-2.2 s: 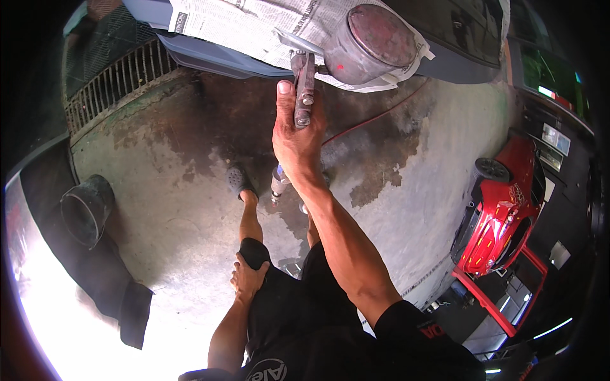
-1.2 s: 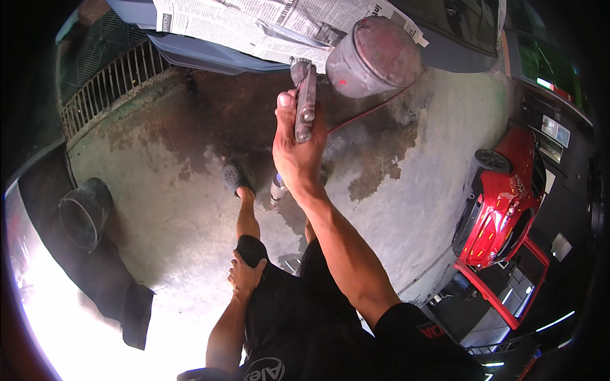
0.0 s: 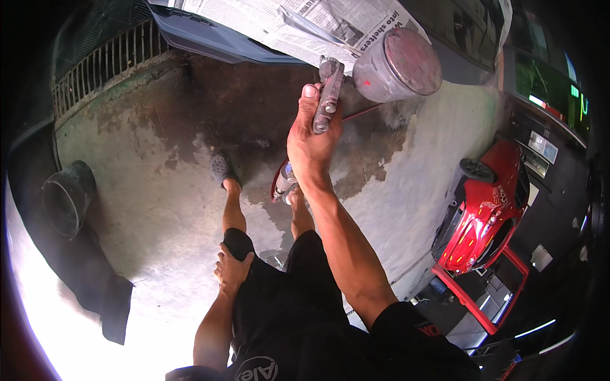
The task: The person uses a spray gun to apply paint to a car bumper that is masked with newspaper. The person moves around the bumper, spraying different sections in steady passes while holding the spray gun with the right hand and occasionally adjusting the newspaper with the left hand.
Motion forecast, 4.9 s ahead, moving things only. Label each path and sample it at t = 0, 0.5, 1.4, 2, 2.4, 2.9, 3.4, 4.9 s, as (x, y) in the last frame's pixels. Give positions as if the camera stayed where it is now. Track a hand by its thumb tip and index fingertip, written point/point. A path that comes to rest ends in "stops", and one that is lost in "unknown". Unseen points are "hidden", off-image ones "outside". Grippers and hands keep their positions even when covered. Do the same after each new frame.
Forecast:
metal spray gun with paint cup: (349, 81) (330, 65) (358, 88) (375, 128) (363, 95) (342, 81) (374, 114) (412, 181)
red air hose: (360, 112) (360, 110) (281, 166) (289, 144) (277, 158) (253, 169) (275, 153) (371, 128)
newspaper sheet with 'Wildfires' headline: (310, 27) (310, 27) (310, 27) (310, 27) (310, 27) (310, 27) (310, 27) (354, 38)
left hand: (252, 256)/(219, 244) (252, 257)/(220, 245) (252, 256)/(219, 245) (261, 177)/(247, 168) (261, 239)/(243, 232) (261, 237)/(245, 235) (251, 223)/(240, 222) (333, 40)/(336, 39)
right hand: (306, 86)/(309, 91) (282, 75)/(289, 82) (315, 90)/(323, 91) (334, 128)/(343, 117) (313, 97)/(333, 86) (293, 81)/(307, 74) (333, 114)/(344, 104) (390, 183)/(391, 171)

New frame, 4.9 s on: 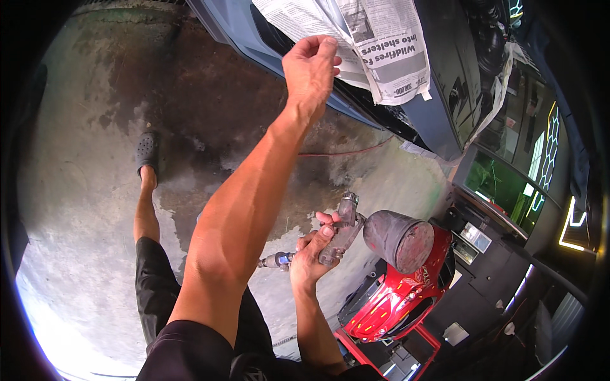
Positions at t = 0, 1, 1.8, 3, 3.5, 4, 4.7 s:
metal spray gun with paint cup: (358, 231) (356, 225) (346, 217) (337, 71) (344, 77) (350, 78) (348, 72)
red air hose: (329, 154) (334, 151) (301, 149) (196, 125) (198, 120) (203, 119) (196, 118)
newspaper sheet with 'Wildfires' headline: (360, 43) (364, 44) (344, 27) stops
left hand: (336, 39)/(337, 43) (344, 32)/(344, 38) (299, 28)/(300, 29) (145, 247)/(132, 230) stops
right hand: (330, 226)/(333, 214) (327, 218)/(331, 208) (314, 211)/(320, 200) (282, 57)/(294, 68) (292, 60)/(303, 72) (297, 61)/(307, 78) (296, 52)/(309, 69)

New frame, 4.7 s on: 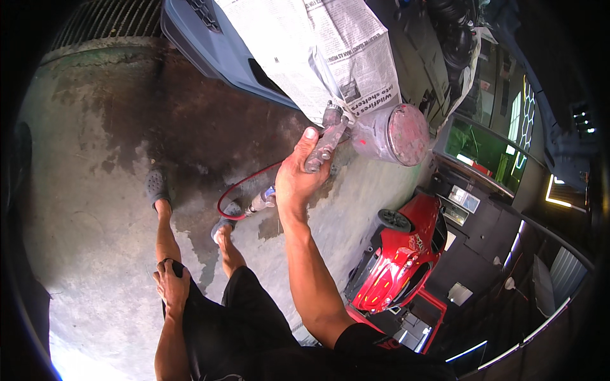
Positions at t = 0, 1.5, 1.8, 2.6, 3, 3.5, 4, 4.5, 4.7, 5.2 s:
metal spray gun with paint cup: (345, 137) (337, 144) (339, 149) (339, 134) (327, 121) (355, 218) (372, 278) (393, 291) (383, 271) (394, 213)
red air hose: (240, 182) (240, 187) (243, 184) (238, 183) (230, 190) (297, 189) (359, 240) (422, 257) (409, 241) (416, 196)
right hand: (308, 127)/(314, 130) (298, 136)/(309, 134) (304, 141)/(312, 139) (303, 126)/(313, 127) (289, 119)/(297, 117) (335, 210)/(329, 200) (366, 279)/(361, 264) (367, 306)/(372, 294) (337, 305)/(336, 299) (318, 292)/(312, 293)

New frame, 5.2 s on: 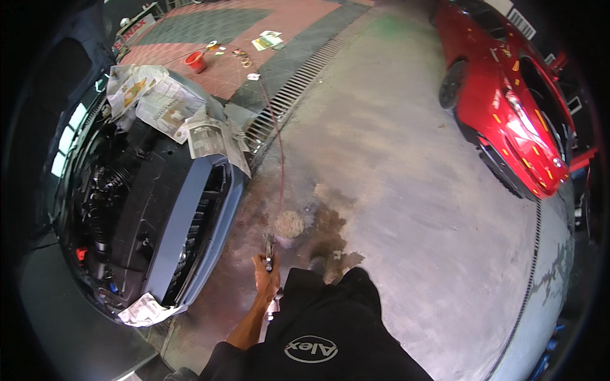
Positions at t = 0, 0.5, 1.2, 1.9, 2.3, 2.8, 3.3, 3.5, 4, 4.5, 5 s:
metal spray gun with paint cup: (276, 240) (274, 200) (284, 106) (276, 22) (255, 24) (237, 50) (225, 75) (220, 75) (204, 63) (203, 57) (197, 61)
red air hose: (282, 167) (288, 127) (271, 132) (247, 57) (234, 59) (226, 90) (229, 101) (231, 97) (233, 89) (231, 87) (227, 83)
left hand: (278, 256)/(265, 258) (281, 206)/(271, 218) (297, 106)/(286, 114) (290, 21)/(267, 25) (294, 59)/(291, 69) (273, 68)/(273, 71) (250, 84)/(248, 86) (243, 85)/(241, 87) (229, 90)/(227, 92) (252, 112)/(247, 118) (267, 119)/(261, 130)
right hand: (383, 335)/(381, 338) (415, 238)/(416, 245) (357, 84)/(354, 83) (282, 35)/(271, 33) (256, 28)/(252, 33) (241, 51)/(239, 57) (230, 75)/(229, 80) (225, 75)/(223, 81) (205, 64)/(202, 71) (204, 60)/(204, 65) (199, 64)/(201, 70)

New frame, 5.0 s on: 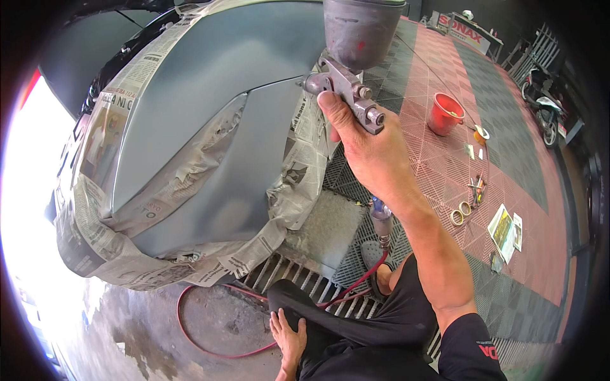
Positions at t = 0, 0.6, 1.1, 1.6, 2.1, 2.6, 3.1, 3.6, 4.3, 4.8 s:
metal spray gun with paint cup: (351, 81) (328, 95) (329, 85) (340, 75) (347, 72) (337, 87) (356, 79) (363, 80) (340, 96) (307, 106)
red air hose: (181, 297) (188, 287) (188, 283) (191, 283) (195, 283) (195, 284) (179, 288) (187, 289) (192, 284) (175, 296)
right hand: (317, 97)/(326, 127) (303, 120)/(316, 138) (303, 104)/(315, 124) (313, 89)/(321, 110) (319, 86)/(328, 108) (309, 109)/(314, 123) (326, 92)/(336, 114) (332, 93)/(340, 111) (310, 117)/(320, 131) (277, 138)/(299, 147)

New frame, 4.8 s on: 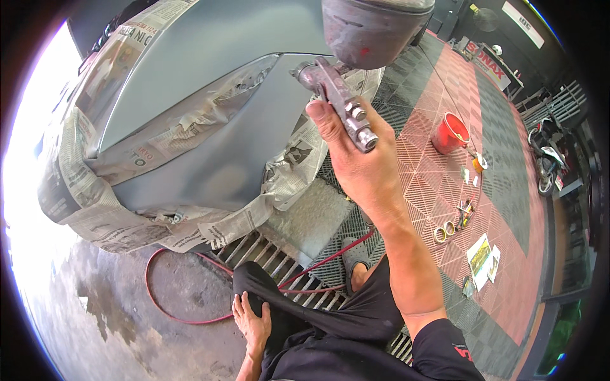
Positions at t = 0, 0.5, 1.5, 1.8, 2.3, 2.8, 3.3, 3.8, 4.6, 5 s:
metal spray gun with paint cup: (345, 84) (346, 81) (313, 89) (339, 74) (346, 66) (264, 107) (229, 116) (212, 92) (325, 159) (361, 121)
red air hose: (151, 259) (153, 257) (138, 268) (136, 269) (133, 272) (120, 282) (105, 300) (104, 306) (146, 274) (159, 264)
right hand: (307, 106)/(322, 124) (311, 101)/(322, 118) (276, 123)/(293, 132) (298, 99)/(316, 116) (303, 86)/(324, 114) (229, 156)/(257, 150) (194, 170)/(237, 165) (172, 150)/(218, 142) (298, 189)/(311, 192) (325, 143)/(338, 158)

